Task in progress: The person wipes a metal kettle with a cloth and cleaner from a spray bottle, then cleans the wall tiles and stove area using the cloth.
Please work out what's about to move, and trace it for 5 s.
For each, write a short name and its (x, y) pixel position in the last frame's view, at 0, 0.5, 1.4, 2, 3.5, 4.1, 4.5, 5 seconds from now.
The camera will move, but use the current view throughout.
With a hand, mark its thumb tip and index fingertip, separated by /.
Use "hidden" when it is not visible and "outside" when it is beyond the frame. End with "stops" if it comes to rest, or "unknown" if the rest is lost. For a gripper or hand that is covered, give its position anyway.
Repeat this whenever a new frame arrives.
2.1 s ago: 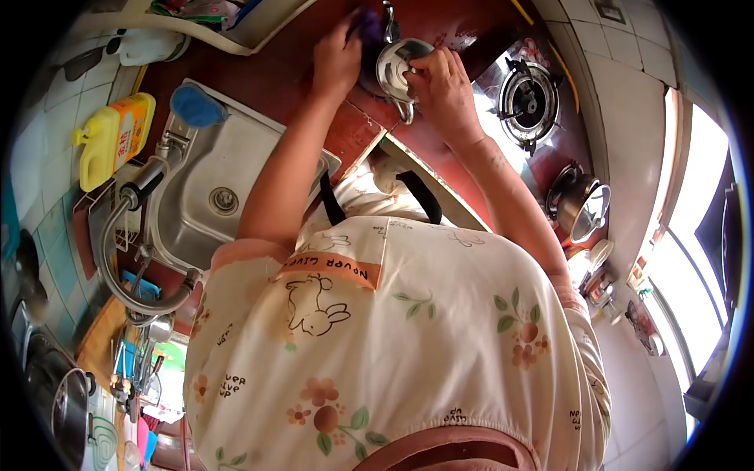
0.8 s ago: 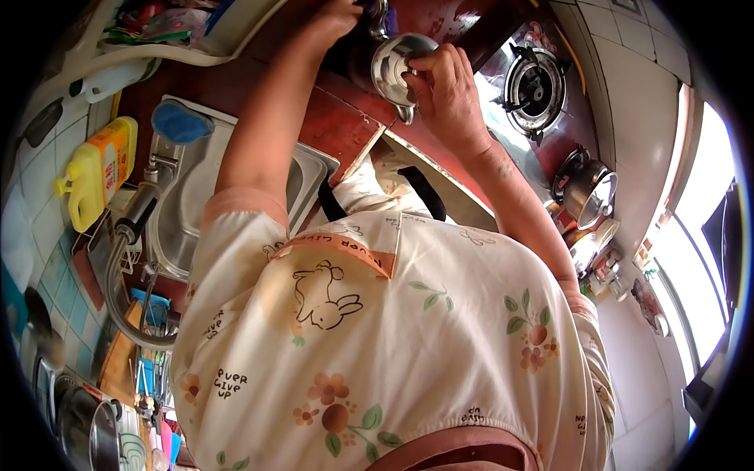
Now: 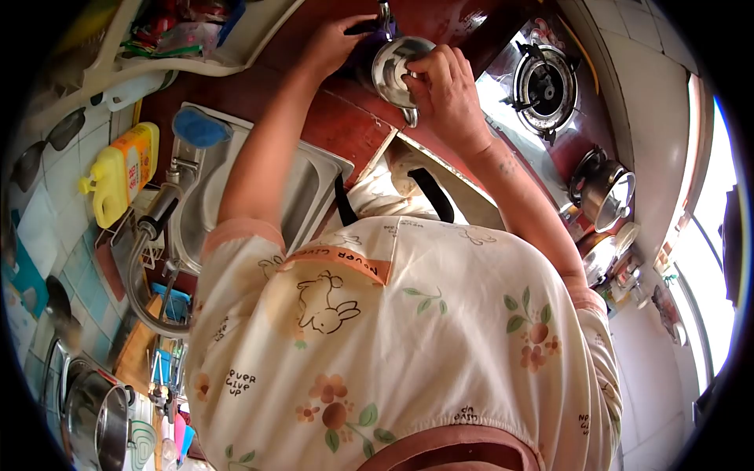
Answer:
purple cloth: (370, 35) (394, 11) (363, 32) (369, 29) (480, 132) (426, 41) (402, 10) (393, 17)
stainless steel kettle: (396, 69) (396, 67) (393, 67) (392, 66) (424, 82) (389, 72) stops
left hand: (377, 31)/(382, 21) (391, 2)/(390, 3) (363, 32)/(372, 25) (369, 29)/(380, 24) (454, 117)/(436, 78) (435, 96)/(411, 36) stops
right hand: (411, 80)/(417, 70) (413, 79)/(423, 69) (413, 83)/(425, 73) (411, 81)/(421, 72) (491, 141)/(484, 126) (437, 60)/(429, 53) (402, 18)/(398, 7) (379, 26)/(375, 27)

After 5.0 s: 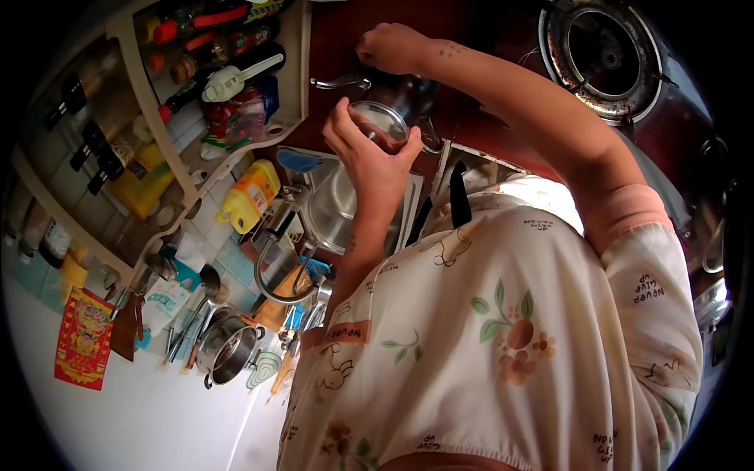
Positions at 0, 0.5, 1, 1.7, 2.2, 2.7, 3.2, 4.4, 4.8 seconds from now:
purple cloth: (362, 55) (373, 52) (388, 57) outside outside outside (430, 28) (393, 80) (418, 104)
left hand: (413, 133)/(344, 99) (409, 129)/(344, 98) (393, 116)/(318, 93) outside outside outside (267, 57)/(257, 58) (409, 129)/(338, 104) (407, 127)/(339, 101)
right hand: (369, 60)/(369, 60) (382, 59)/(370, 59) (406, 49)/(393, 42) outside outside (372, 2)/outside (433, 44)/(420, 3) (411, 102)/(381, 90) (434, 115)/(407, 98)

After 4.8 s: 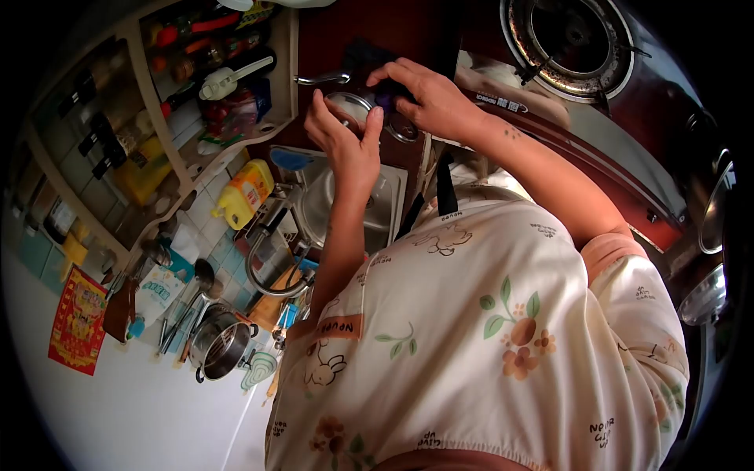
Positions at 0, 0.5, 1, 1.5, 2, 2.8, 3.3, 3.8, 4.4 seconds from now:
purple cloth: (386, 92) (382, 69) (310, 75) (313, 69) (320, 80) (334, 67) (354, 68) (399, 65) (456, 78)
stainless steel kettle: (358, 104) (356, 104) (363, 108) (363, 106) (364, 108) (363, 107) (364, 105) (363, 88) (362, 90)
left hand: (378, 113)/(314, 92) (379, 113)/(315, 92) (382, 115)/(317, 92) (381, 115)/(316, 89) (381, 113)/(317, 88) (382, 110)/(318, 89) (386, 109)/(318, 88) (380, 110)/(315, 93) (505, 115)/(470, 48)
right hand: (402, 101)/(376, 86) (397, 97)/(370, 85) (307, 83)/(298, 68) (301, 78)/(301, 72) (297, 74)/(302, 76) (327, 66)/(321, 64) (352, 63)/(349, 60) (398, 78)/(399, 70) (488, 63)/(444, 49)

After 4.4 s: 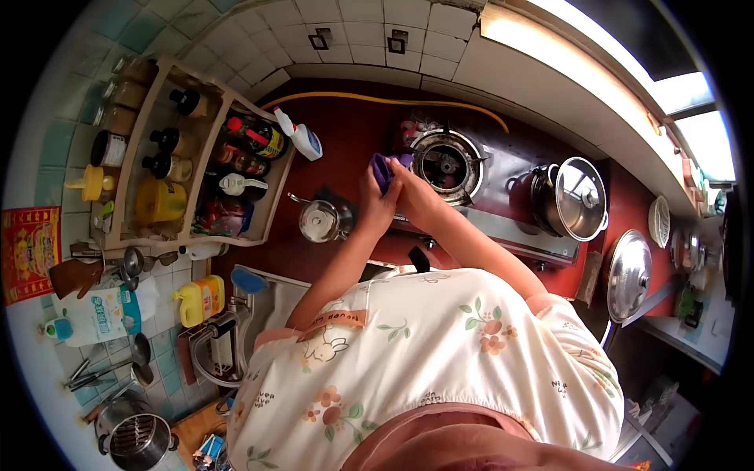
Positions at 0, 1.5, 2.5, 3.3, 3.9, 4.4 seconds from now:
purple cloth: (384, 171) (341, 44) (317, 44) (349, 54) (354, 48) (322, 54)
left hand: (403, 175)/(389, 159) (341, 25)/(341, 25) (309, 28)/(319, 31) (324, 52)/(333, 44) (368, 50)/(349, 39) (341, 56)/(323, 46)
right hand: (396, 162)/(379, 164) (437, 163)/(427, 162) (429, 153)/(420, 153) (429, 153)/(419, 154) (433, 164)/(423, 161) (437, 166)/(426, 162)

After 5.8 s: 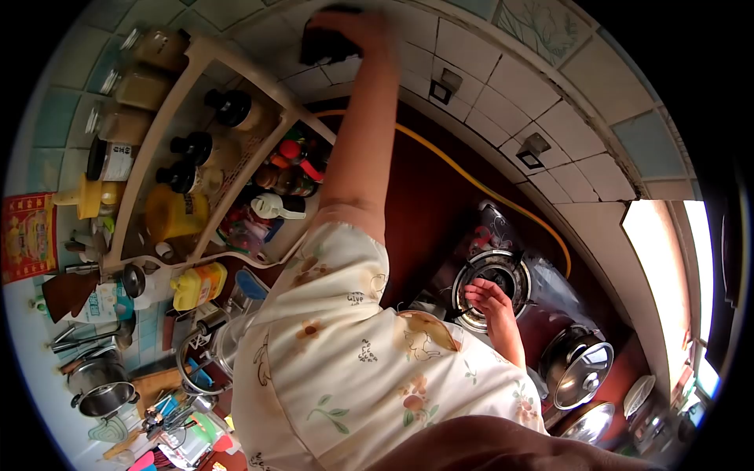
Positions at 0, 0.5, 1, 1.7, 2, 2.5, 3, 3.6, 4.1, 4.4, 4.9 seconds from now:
purple cloth: (328, 40) (314, 52) (286, 49) (285, 56) (320, 43) (302, 46) (341, 35) (353, 50) (342, 48) (348, 46) (282, 53)
left hand: (360, 24)/(340, 11) (350, 28)/(318, 18) (328, 23)/(283, 15) (312, 27)/(276, 23) (376, 28)/(330, 17) (313, 30)/(290, 33) (320, 22)/(311, 29) (323, 33)/(323, 40) (324, 35)/(327, 48) (317, 37)/(317, 45) (307, 27)/(273, 34)
right hand: (482, 300)/(475, 281) (489, 307)/(482, 287) (484, 304)/(476, 283) (481, 302)/(474, 281) (483, 298)/(475, 278) (480, 298)/(474, 282) (477, 293)/(469, 279) (486, 265)/(479, 247) (574, 159)/(572, 153) (572, 159)/(569, 152) (573, 167)/(569, 156)

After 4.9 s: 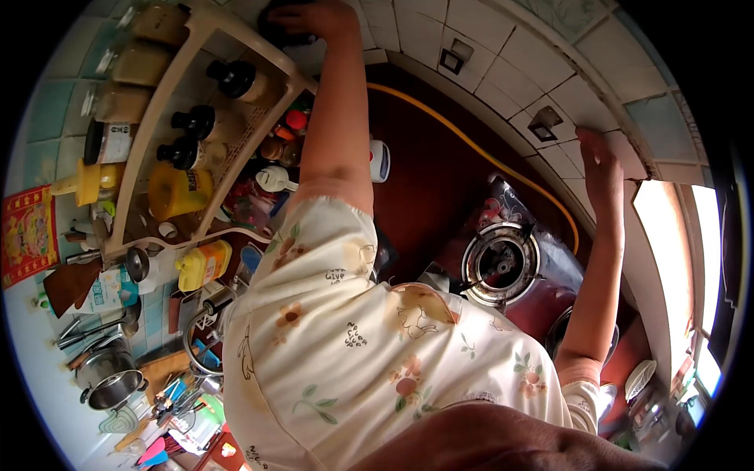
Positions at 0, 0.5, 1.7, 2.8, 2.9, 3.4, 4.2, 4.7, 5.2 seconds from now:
purple cloth: (285, 24) (333, 58) hidden hidden hidden hidden hidden hidden hidden
left hand: outside/(275, 6) (356, 51)/(338, 46) (366, 59)/(351, 56) (371, 59)/(359, 57) (371, 60)/(360, 58) (416, 79)/(407, 75) (439, 94)/(434, 96) (433, 90)/(426, 85) (490, 139)/(492, 133)
right hand: (586, 142)/(581, 131) (585, 157)/(579, 143) (556, 190)/(548, 176) (543, 194)/(535, 180) (543, 199)/(534, 183) (543, 215)/(532, 196) (540, 236)/(529, 216) (537, 237)/(526, 218) (546, 267)/(539, 247)

